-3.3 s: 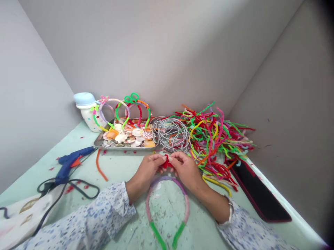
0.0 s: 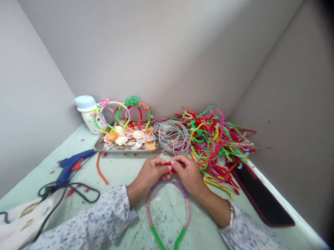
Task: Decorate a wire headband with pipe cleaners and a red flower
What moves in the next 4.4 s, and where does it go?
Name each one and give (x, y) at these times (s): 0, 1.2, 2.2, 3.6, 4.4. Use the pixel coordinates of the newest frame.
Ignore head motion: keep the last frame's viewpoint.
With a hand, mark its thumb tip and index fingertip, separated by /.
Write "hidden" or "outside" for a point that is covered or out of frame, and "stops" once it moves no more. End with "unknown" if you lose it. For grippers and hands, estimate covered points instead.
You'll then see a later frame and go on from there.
red pipe cleaner flower: (170, 167) (169, 159) (169, 162) (179, 153) (175, 154)
purple, pink and green headband: (169, 181) (169, 181) (169, 181) (170, 182) (172, 162)
left hand: (174, 167)/(172, 169) (170, 161)/(168, 163) (166, 157)/(169, 161) (171, 179)/(164, 175) (171, 163)/(169, 159)
right hand: (172, 161)/(172, 164) (172, 164)/(169, 163) (171, 164)/(171, 167) (177, 157)/(177, 158) (178, 156)/(177, 157)

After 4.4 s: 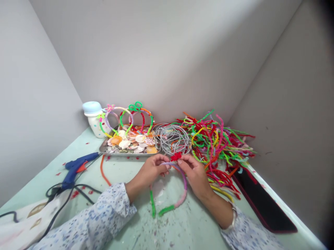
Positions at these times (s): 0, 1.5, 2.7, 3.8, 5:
red pipe cleaner flower: (176, 157) (174, 164) (171, 161) (172, 159) (171, 165)
left hand: (173, 166)/(171, 163) (174, 166)/(173, 165) (171, 164)/(171, 163) (171, 160)/(171, 155) (170, 160)/(167, 162)
right hand: (179, 160)/(179, 161) (176, 168)/(173, 166) (175, 168)/(175, 167) (179, 166)/(174, 161) (177, 166)/(175, 158)

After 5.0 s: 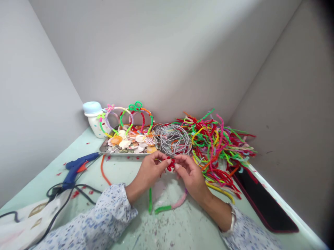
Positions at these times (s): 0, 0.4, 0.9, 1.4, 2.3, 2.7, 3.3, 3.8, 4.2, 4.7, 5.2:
red pipe cleaner flower: (171, 165) (171, 165) (170, 162) (172, 163) (175, 159) stops
purple, pink and green headband: (175, 169) (175, 169) (174, 164) (178, 165) (175, 165) (172, 164) (172, 163) (173, 163) stops
left hand: (171, 160)/(167, 162) (172, 159)/(169, 162) (170, 154)/(170, 159) (173, 156)/(172, 161) (170, 167)/(174, 162) (165, 166)/(170, 161) (171, 160)/(166, 157) (172, 161)/(167, 161) (168, 165)/(169, 162) (169, 166)/(168, 161) (171, 164)/(167, 159)

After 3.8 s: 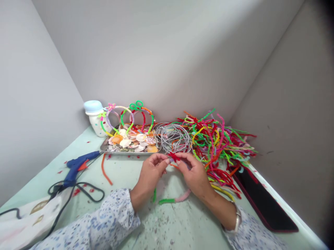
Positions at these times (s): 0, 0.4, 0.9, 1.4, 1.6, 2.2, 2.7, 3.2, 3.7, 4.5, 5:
red pipe cleaner flower: (174, 157) (175, 158) (174, 158) (173, 157) (171, 160) (171, 163) stops
purple, pink and green headband: (173, 162) (174, 162) (174, 162) (175, 162) (177, 163) (179, 165) (180, 165) (180, 164) (180, 166) stops
left hand: (172, 160)/(168, 160) (168, 165)/(170, 161) (169, 165)/(168, 160) (171, 163)/(167, 158) (171, 165)/(168, 158) (173, 168)/(168, 158) (172, 169)/(168, 158) (173, 165)/(169, 159) (174, 166)/(170, 160) (173, 168)/(171, 162) (173, 170)/(171, 163)
right hand: (179, 162)/(175, 156) (179, 163)/(176, 158) (178, 162)/(175, 159) (179, 161)/(174, 160) (179, 163)/(174, 162) (182, 167)/(173, 166) (181, 167)/(171, 162) (181, 165)/(174, 163) (180, 167)/(174, 164) (178, 167)/(173, 165) (178, 169)/(172, 166)

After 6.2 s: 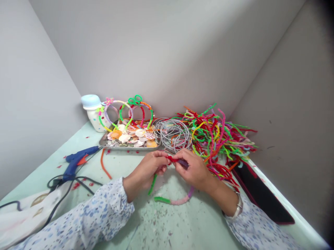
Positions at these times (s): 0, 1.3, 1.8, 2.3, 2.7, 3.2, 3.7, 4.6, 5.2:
red pipe cleaner flower: (172, 159) (173, 158) (173, 158) (172, 156) (172, 155) (165, 144) (174, 153) (175, 163) (170, 156)
purple, pink and green headband: (180, 162) (180, 161) (180, 162) (180, 159) (180, 159) (174, 144) (181, 151) stops
left hand: (171, 163)/(171, 157) (173, 161)/(171, 154) (177, 162)/(171, 157) (177, 159)/(170, 161) (175, 159)/(169, 163) (168, 148)/(168, 152) (173, 159)/(176, 165) (171, 166)/(177, 175) (168, 161)/(173, 161)
right hand: (178, 163)/(172, 160) (178, 161)/(175, 161) (178, 161)/(176, 161) (180, 160)/(175, 157) (180, 159)/(176, 155) (175, 159)/(170, 151) (180, 152)/(180, 161) (178, 155)/(179, 165) (189, 146)/(181, 157)

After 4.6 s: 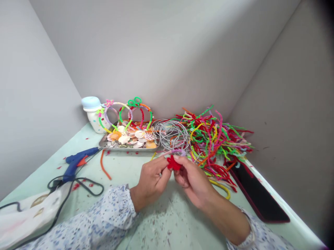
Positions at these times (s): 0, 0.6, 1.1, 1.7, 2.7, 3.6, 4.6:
red pipe cleaner flower: (174, 164) (169, 157) (169, 158) (164, 151) (163, 150) (165, 151) (173, 160)
purple, pink and green headband: (176, 153) (177, 152) (177, 153) (173, 150) (172, 151) (173, 151) (177, 161)
left hand: (170, 167)/(175, 175) (167, 162)/(172, 161) (165, 161)/(169, 165) (160, 157)/(163, 159) (160, 154)/(161, 156) (166, 151)/(161, 161) (173, 157)/(170, 167)
right hand: (177, 156)/(178, 166) (187, 148)/(179, 158) (182, 151)/(181, 158) (181, 150)/(177, 149) (181, 154)/(178, 157) (182, 154)/(179, 154) (175, 154)/(176, 163)

